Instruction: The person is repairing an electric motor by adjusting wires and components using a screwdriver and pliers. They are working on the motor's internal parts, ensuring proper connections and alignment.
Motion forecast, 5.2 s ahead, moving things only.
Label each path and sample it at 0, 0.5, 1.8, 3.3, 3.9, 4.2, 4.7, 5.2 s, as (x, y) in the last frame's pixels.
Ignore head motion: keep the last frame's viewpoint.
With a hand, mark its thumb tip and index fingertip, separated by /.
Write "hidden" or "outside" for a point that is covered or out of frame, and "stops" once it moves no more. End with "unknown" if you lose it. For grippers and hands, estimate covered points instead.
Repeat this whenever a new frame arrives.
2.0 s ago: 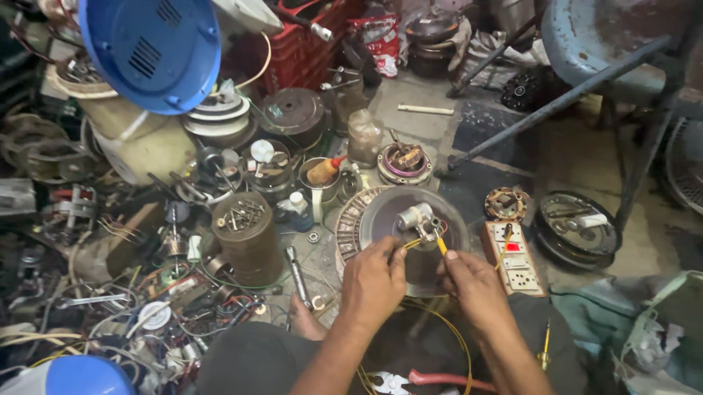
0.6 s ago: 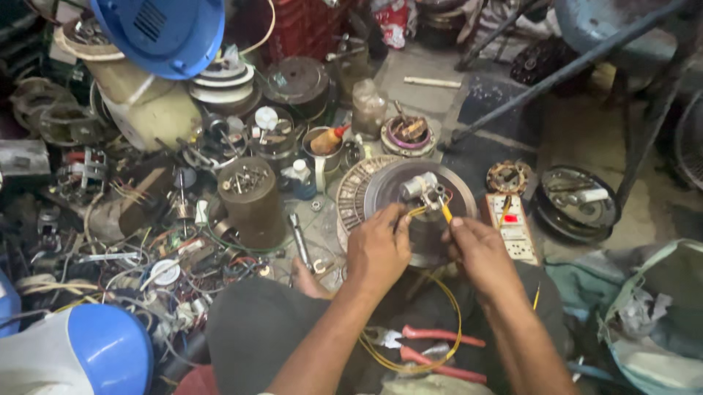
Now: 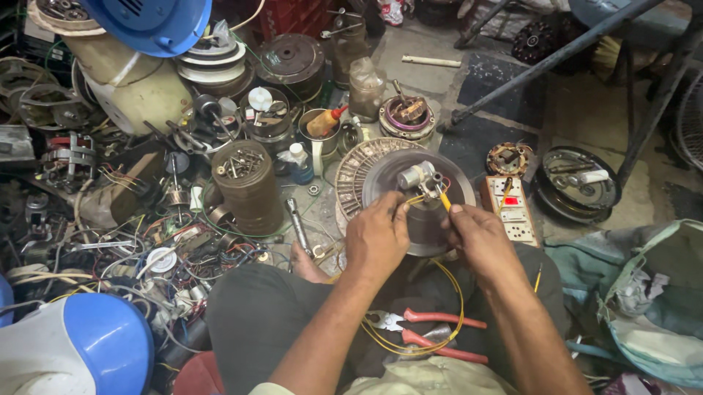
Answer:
yellow test wire with plug: (437, 263) (436, 261) (436, 266) (437, 265) (437, 265) (437, 264) (437, 264) (353, 310)
left hand: (403, 207)/(400, 200) (401, 206)/(398, 201) (400, 207)/(396, 203) (400, 207)/(396, 202) (401, 208)/(398, 206) (401, 209)/(399, 206) (401, 206)/(398, 205) (297, 203)/(304, 207)

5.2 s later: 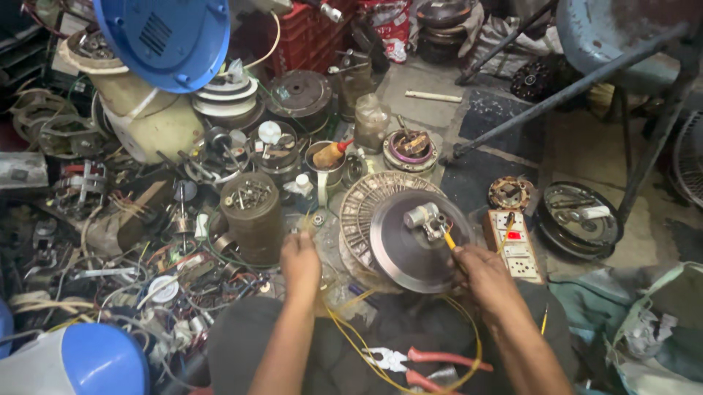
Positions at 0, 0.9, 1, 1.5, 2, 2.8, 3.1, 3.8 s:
round dark ceiling fan motor: (423, 240) (404, 210) (401, 209) (400, 202) (406, 205) (410, 198) (411, 193) (417, 196)
yellow test wire with plug: (357, 342) (383, 287) (384, 286) (381, 281) (382, 285) (401, 291) (410, 292) (425, 291)
yellow-handled screwdriver: (449, 240) (436, 222) (435, 220) (433, 218) (430, 320) hidden hidden hidden
left hand: (303, 232)/(310, 235) (343, 208)/(353, 208) (341, 205)/(350, 205) (340, 204)/(349, 203) (332, 206)/(344, 205) (329, 209)/(337, 211) stops
right hand: (459, 250)/(451, 264) (444, 229)/(441, 245) (445, 229)/(442, 245) (441, 227)/(436, 241) (441, 327)/(434, 334) (501, 226)/(510, 206) (506, 220)/(501, 204) (498, 268)/(493, 249)

